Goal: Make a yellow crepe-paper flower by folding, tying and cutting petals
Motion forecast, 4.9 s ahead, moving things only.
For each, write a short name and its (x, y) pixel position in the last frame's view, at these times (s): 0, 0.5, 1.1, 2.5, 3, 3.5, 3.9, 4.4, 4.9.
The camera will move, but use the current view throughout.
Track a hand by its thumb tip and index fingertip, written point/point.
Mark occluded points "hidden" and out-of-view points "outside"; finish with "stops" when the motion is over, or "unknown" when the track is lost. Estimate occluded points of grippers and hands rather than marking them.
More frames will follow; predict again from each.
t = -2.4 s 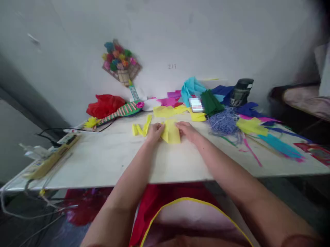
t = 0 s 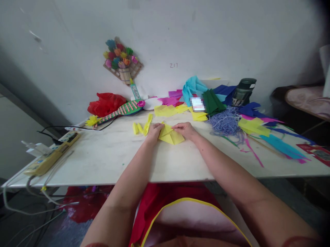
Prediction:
folded yellow crepe-paper sheet: (171, 134) (171, 135) (171, 135) (172, 138) (173, 138) (174, 139) (171, 136) (171, 134) (168, 128)

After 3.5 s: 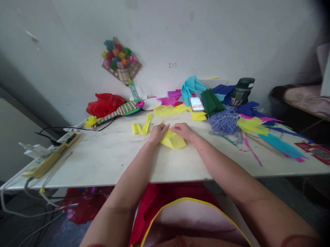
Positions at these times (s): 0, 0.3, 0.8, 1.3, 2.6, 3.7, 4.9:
folded yellow crepe-paper sheet: (173, 139) (170, 136) (170, 134) (167, 128) (169, 130) (170, 131) (169, 134)
left hand: (170, 125)/(164, 132) (165, 123)/(160, 130) (166, 123)/(163, 129) (159, 119)/(159, 125) (164, 125)/(163, 127) (165, 126)/(165, 127) (165, 127)/(164, 126)
right hand: (171, 130)/(172, 132) (172, 129)/(173, 131) (172, 126)/(172, 129) (170, 131)/(171, 131) (175, 127)/(175, 127) stops

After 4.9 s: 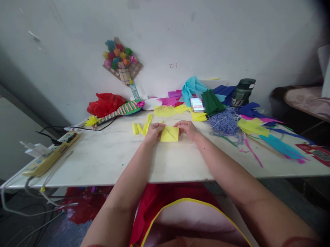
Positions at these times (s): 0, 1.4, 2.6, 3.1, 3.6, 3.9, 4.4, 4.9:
right hand: (177, 126)/(175, 127) (173, 128)/(175, 130) (173, 128)/(176, 131) (172, 129)/(175, 131) (172, 130)/(175, 132) (171, 130)/(174, 132) (172, 128)/(174, 131) (171, 127)/(173, 131)

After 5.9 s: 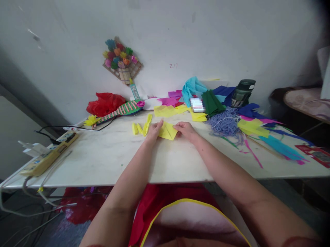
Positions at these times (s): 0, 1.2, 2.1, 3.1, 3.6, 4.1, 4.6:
folded yellow crepe-paper sheet: (168, 131) (171, 131) (171, 131) (172, 135) (173, 134) (172, 136) (173, 136)
left hand: (164, 121)/(165, 127) (166, 129)/(167, 127) (165, 128)/(166, 126) (168, 129)/(168, 127) (169, 130)/(168, 130) stops

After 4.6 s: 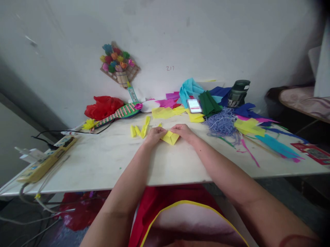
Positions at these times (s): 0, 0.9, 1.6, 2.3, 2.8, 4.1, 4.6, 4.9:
folded yellow crepe-paper sheet: (171, 138) (170, 138) (167, 135) (168, 133) (164, 129) (162, 127) stops
left hand: (168, 132)/(166, 133) (168, 130)/(166, 135) (160, 123)/(164, 130) (165, 127)/(167, 128) (161, 126)/(162, 124) (163, 128)/(164, 127) (163, 127)/(164, 125) (163, 128)/(164, 123)
right hand: (170, 130)/(171, 132) (170, 131)/(171, 133) (170, 128)/(173, 132) (170, 125)/(171, 128) (172, 129)/(170, 120) (166, 130)/(165, 131) (168, 128)/(169, 130) (169, 128)/(169, 130)

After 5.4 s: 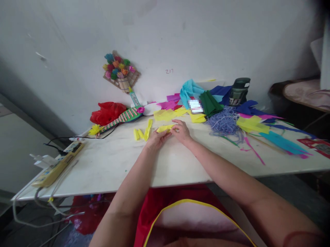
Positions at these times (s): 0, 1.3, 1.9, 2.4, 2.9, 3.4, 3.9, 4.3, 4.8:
left hand: (167, 131)/(166, 126) (165, 129)/(165, 128) (164, 128)/(165, 127) (169, 133)/(169, 132) (167, 130)/(162, 136) (169, 131)/(170, 132) (168, 129)/(168, 131) (164, 127)/(163, 133) (166, 127)/(164, 134)
right hand: (171, 130)/(172, 132) (171, 129)/(172, 131) (174, 125)/(175, 127) (171, 134)/(175, 135) (171, 134)/(175, 135) (169, 133)/(174, 134) (167, 136)/(170, 137) (171, 125)/(170, 131) (169, 131)/(171, 133)

